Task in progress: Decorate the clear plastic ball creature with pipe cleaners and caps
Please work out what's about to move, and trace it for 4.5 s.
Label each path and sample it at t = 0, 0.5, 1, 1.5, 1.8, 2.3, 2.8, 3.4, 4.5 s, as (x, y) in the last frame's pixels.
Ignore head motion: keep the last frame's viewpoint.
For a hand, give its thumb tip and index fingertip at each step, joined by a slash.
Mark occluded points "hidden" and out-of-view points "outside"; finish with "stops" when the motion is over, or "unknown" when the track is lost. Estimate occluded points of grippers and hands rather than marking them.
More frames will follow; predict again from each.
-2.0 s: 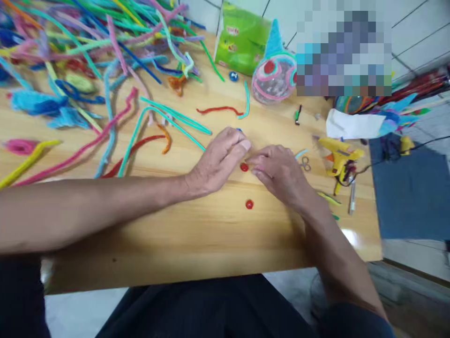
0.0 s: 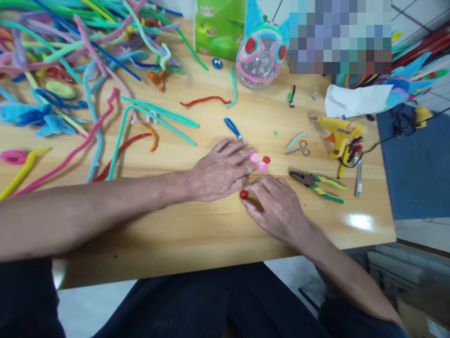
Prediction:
red round cap: (243, 194) (245, 189) (246, 188) (264, 160) (259, 154) (255, 156) (255, 157) (254, 157) (249, 157)
right hand: (246, 194)/(247, 197) (251, 187)/(249, 194) (248, 190)/(248, 188) (266, 164)/(265, 165) (260, 155)/(260, 155) (257, 158)/(256, 158) (257, 158)/(256, 158) (261, 157)/(259, 155) (268, 153)/(264, 148)

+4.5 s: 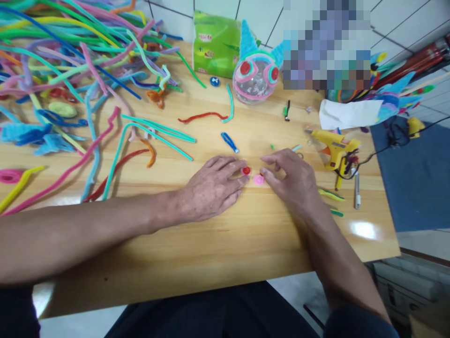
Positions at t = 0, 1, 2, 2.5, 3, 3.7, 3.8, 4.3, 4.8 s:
red round cap: (246, 170) (240, 161) stops
pink pipe cleaner coil: (245, 174) (239, 163) stops
yellow hot glue gun: (335, 145) (335, 145) (333, 141) (358, 148) (312, 172) (299, 173) stops
left hand: (238, 189)/(248, 178) (243, 210)/(251, 195) (253, 213)/(257, 186) stops
right hand: (265, 167)/(261, 162) (336, 160)/(346, 172) (321, 153)/(334, 156) (326, 159)/(336, 160) (303, 180)/(308, 178) (298, 179)/(295, 173) (297, 179)/(295, 173) (298, 179)/(293, 172) (299, 179)/(291, 169)

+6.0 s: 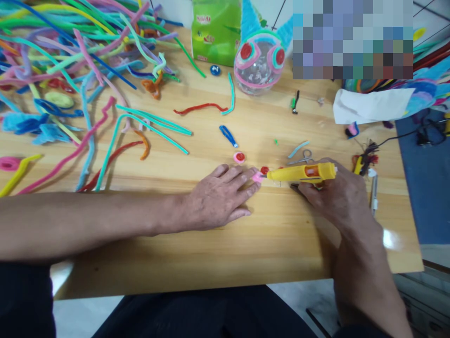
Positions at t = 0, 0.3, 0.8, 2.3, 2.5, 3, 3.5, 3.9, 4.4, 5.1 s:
yellow hot glue gun: (305, 173) (306, 173) (316, 170) (337, 167) (324, 165) (303, 169) (306, 170) stops
right hand: (304, 178)/(298, 168) (303, 179)/(299, 171) (307, 176)/(306, 173) (306, 173)/(313, 168) (305, 171)/(312, 168) (297, 174)/(299, 169) stops

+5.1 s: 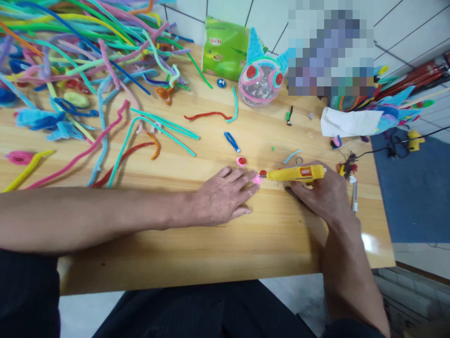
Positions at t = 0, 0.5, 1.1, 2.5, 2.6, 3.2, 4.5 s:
yellow hot glue gun: (299, 174) (299, 175) (299, 175) (334, 175) (342, 176) (303, 180) (299, 181)
right hand: (293, 178)/(295, 174) (294, 181)/(296, 175) (294, 181)/(296, 176) (313, 177)/(321, 173) (319, 177)/(326, 173) (298, 184)/(300, 181) (295, 184)/(296, 181)

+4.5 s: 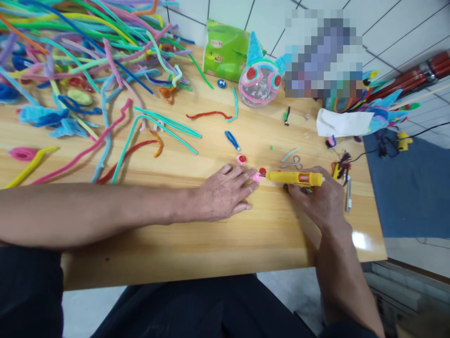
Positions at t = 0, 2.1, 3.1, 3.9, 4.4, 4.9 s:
yellow hot glue gun: (297, 178) (328, 143) stops
right hand: (293, 181)/(294, 178) (329, 158)/(337, 152) (266, 174)/(260, 172) (269, 168)/(265, 171) (270, 169)/(270, 171) (269, 169)/(269, 174)

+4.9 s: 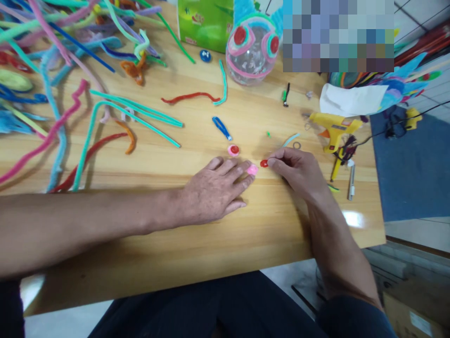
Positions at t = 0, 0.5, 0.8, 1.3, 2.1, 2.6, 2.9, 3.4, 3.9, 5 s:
red round cap: (264, 163) (256, 169) (255, 169) (257, 164) (255, 168) stops
right hand: (265, 160)/(266, 165) (258, 166)/(261, 171) (256, 165)/(259, 172) (262, 162)/(265, 169) (256, 171)/(260, 169) (257, 171)/(261, 167) (258, 170)/(260, 169) (259, 169)/(257, 167) stops

